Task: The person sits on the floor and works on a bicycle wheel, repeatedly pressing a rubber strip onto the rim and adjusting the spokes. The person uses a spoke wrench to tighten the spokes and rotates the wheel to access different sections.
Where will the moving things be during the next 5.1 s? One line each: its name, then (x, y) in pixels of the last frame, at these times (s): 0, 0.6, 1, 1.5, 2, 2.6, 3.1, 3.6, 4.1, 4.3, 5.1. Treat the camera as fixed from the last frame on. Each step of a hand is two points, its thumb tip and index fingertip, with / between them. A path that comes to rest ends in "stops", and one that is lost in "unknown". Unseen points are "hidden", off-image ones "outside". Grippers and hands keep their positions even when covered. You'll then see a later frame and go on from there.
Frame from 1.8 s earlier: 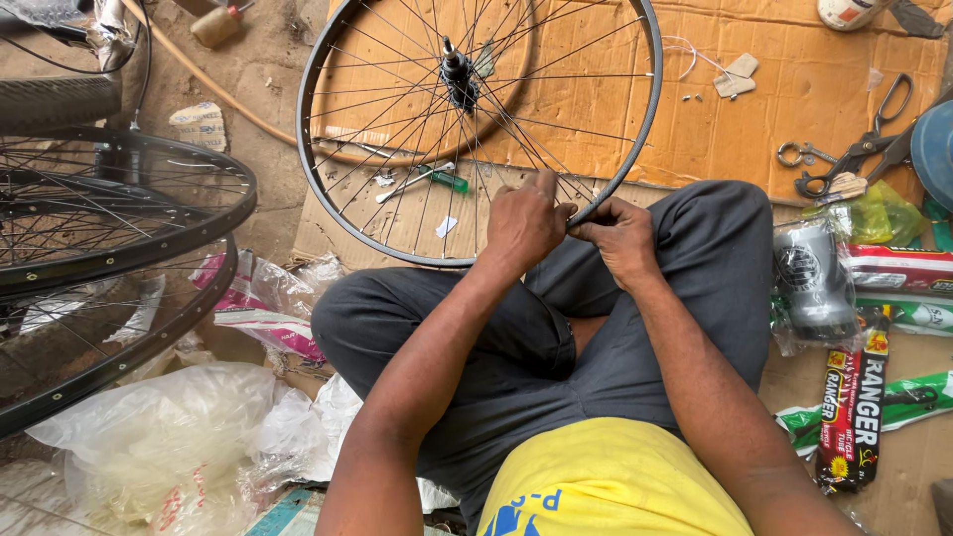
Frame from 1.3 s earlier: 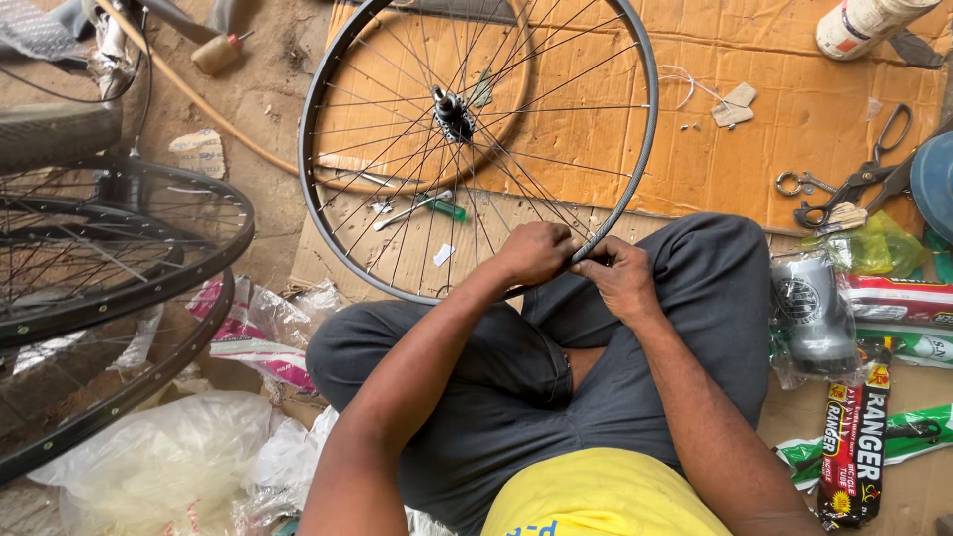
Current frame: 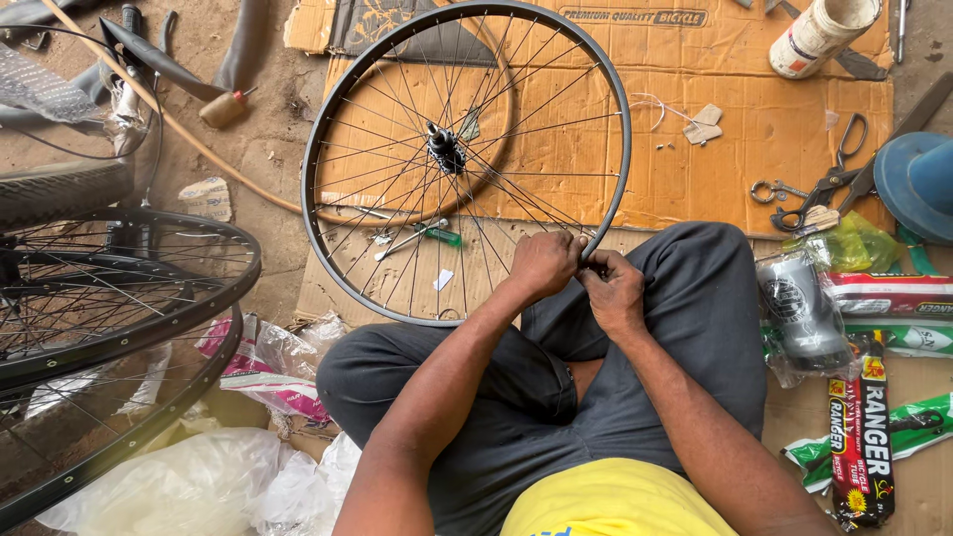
black spoked bicycle wheel: (463, 161) (463, 163) (464, 165) (464, 161) (461, 162) (466, 159) (462, 167) (472, 164) (486, 169) (485, 167) (477, 166)
left hand: (578, 242)/(565, 252) (577, 246)/(564, 253) (579, 246)/(565, 257) (582, 246)/(572, 256) (580, 252)/(576, 253) (585, 243)/(572, 255) (576, 261)/(563, 267) (578, 287)/(565, 292) (573, 295)/(566, 296) (574, 295)/(557, 296) (581, 266)/(573, 271)
right hand: (579, 268)/(582, 264) (580, 268)/(582, 264) (579, 270)/(584, 266) (579, 272)/(581, 268) (580, 269)/(582, 265) (583, 265)/(585, 261) (637, 229)/(628, 219) (628, 226)/(627, 222) (624, 231)/(626, 230) (623, 228)/(625, 228) (608, 234)/(610, 236)

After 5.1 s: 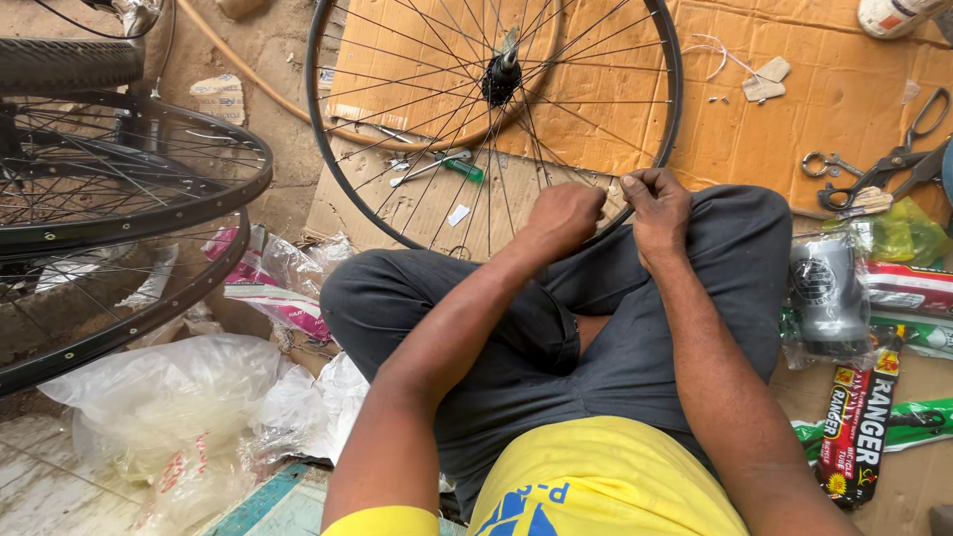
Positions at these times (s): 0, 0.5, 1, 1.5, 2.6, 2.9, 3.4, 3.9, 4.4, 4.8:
black spoked bicycle wheel: (496, 86) (485, 81) (485, 68) (489, 64) (493, 57) (494, 60) (495, 61) (500, 73) (493, 66) (498, 78)
left hand: (590, 212)/(581, 216) (586, 216)/(573, 216) (589, 158)/(582, 177) (593, 166)/(587, 180) (603, 169)/(594, 183) (606, 166)/(593, 184) (602, 168)/(598, 180) (606, 172)/(587, 184) (615, 175)/(605, 184) (603, 179)/(587, 189)
right hand: (625, 178)/(627, 181) (617, 194)/(615, 184) (598, 193)/(602, 192) (590, 192)/(594, 194) (599, 192)/(604, 191) (604, 190)/(606, 189) (606, 186)/(610, 180) (610, 195)/(619, 184) stops

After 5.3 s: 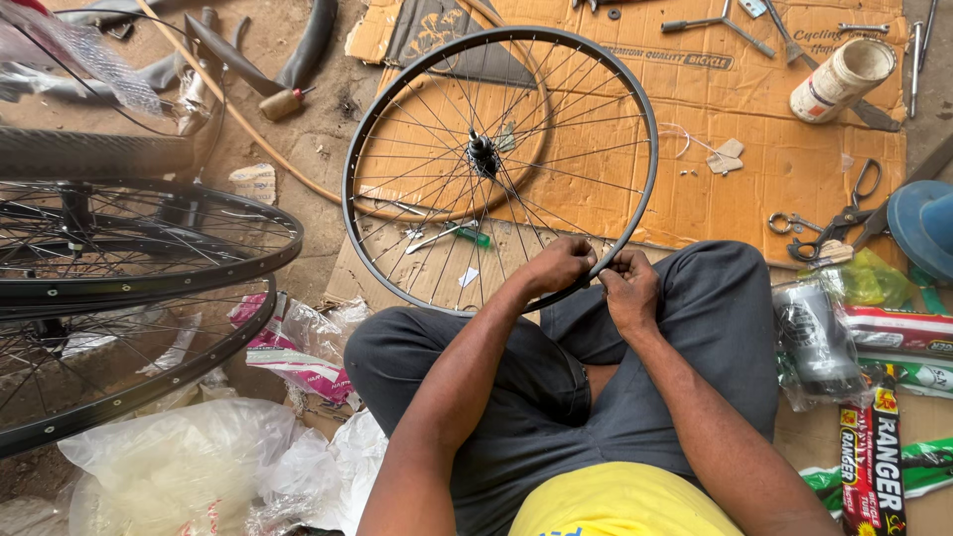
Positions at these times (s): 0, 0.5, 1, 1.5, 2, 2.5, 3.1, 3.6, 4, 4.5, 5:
black spoked bicycle wheel: (499, 167) (496, 166) (476, 152) (475, 152) (463, 135) (456, 124) (451, 137) (449, 139) (446, 145) (461, 149) (476, 161)
left hand: (603, 257)/(597, 266) (592, 254)/(578, 276) (554, 258)/(546, 265) (545, 260)/(536, 279) (501, 168)/(478, 164) (508, 147)/(492, 154) (495, 140)/(502, 172) (491, 152)/(496, 171) (483, 170)/(487, 169) (532, 246)/(523, 251) (555, 266)/(543, 257)
right hand: (602, 275)/(606, 267) (624, 175)/(636, 167) (598, 188)/(602, 192) (600, 182)/(600, 198) (605, 175)/(611, 175) (676, 186)/(684, 172) (655, 169)/(657, 165) (542, 132)/(534, 120) (559, 220)/(558, 212) (620, 214)/(619, 199) (631, 210)/(628, 203)

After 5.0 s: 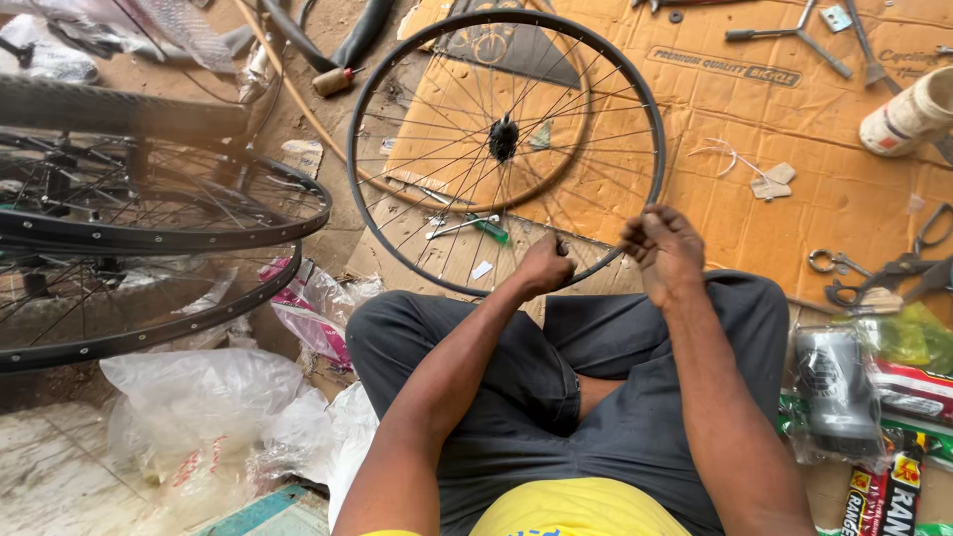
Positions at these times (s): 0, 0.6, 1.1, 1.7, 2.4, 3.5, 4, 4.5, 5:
black spoked bicycle wheel: (505, 149) (484, 136) (484, 133) (485, 129) (491, 134) (496, 130) (493, 138) stops
left hand: (570, 262)/(560, 252) (571, 222)/(558, 212) (575, 218)/(560, 211) (575, 217)/(558, 211) (577, 219)/(563, 213) (589, 217)/(578, 224) (591, 220)/(582, 228) (592, 223)/(584, 231) (588, 222)/(572, 234)
right hand: (651, 215)/(649, 208) (588, 256)/(588, 249) (576, 241)/(578, 240) (575, 239)/(578, 238) (582, 244)/(585, 240) stops

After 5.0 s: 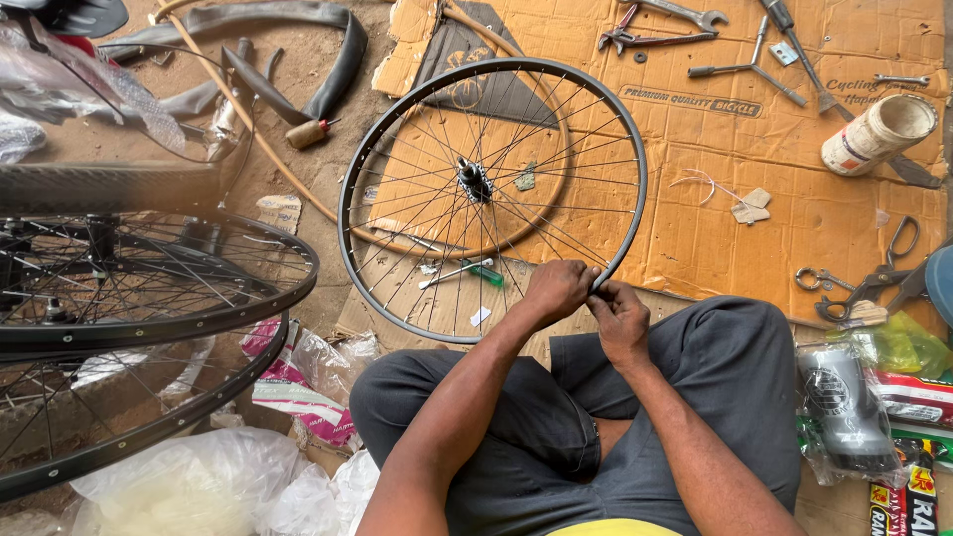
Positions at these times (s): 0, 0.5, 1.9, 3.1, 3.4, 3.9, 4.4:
left hand: (592, 271)/(576, 283) (591, 278)/(581, 284) (571, 286)/(560, 294) (584, 258)/(573, 265) (583, 257)/(573, 271) stops
right hand: (594, 293)/(596, 287) (645, 285)/(643, 268) (614, 262)/(617, 259) (597, 276)/(597, 271) (592, 272)/(596, 271) (583, 276)/(588, 275) (584, 276)/(589, 271)

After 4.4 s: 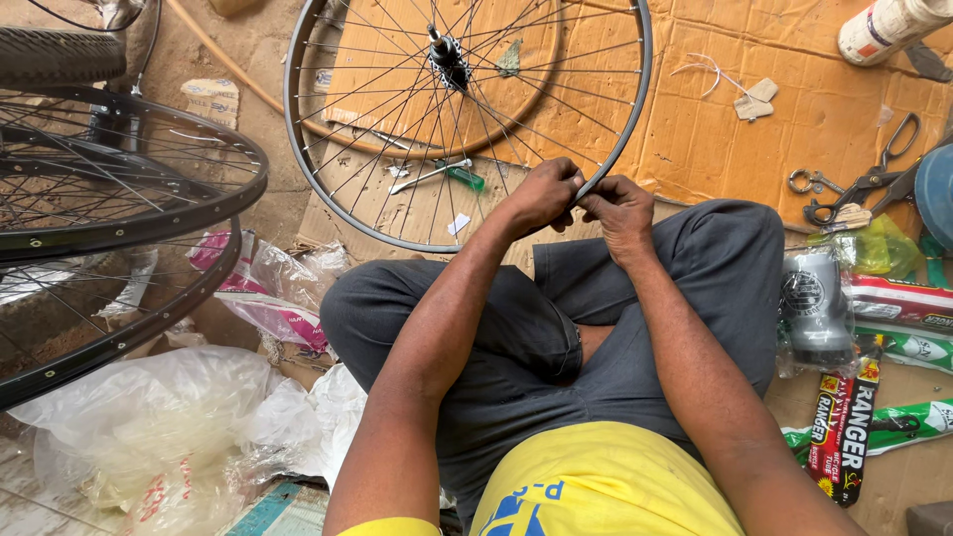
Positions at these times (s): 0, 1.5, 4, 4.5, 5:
left hand: (582, 176)/(579, 189) (586, 193)/(568, 204) (565, 205)/(567, 214) (566, 201)/(568, 210) (574, 207)/(575, 209)
right hand: (583, 196)/(589, 190) (606, 203)/(605, 198) unknown

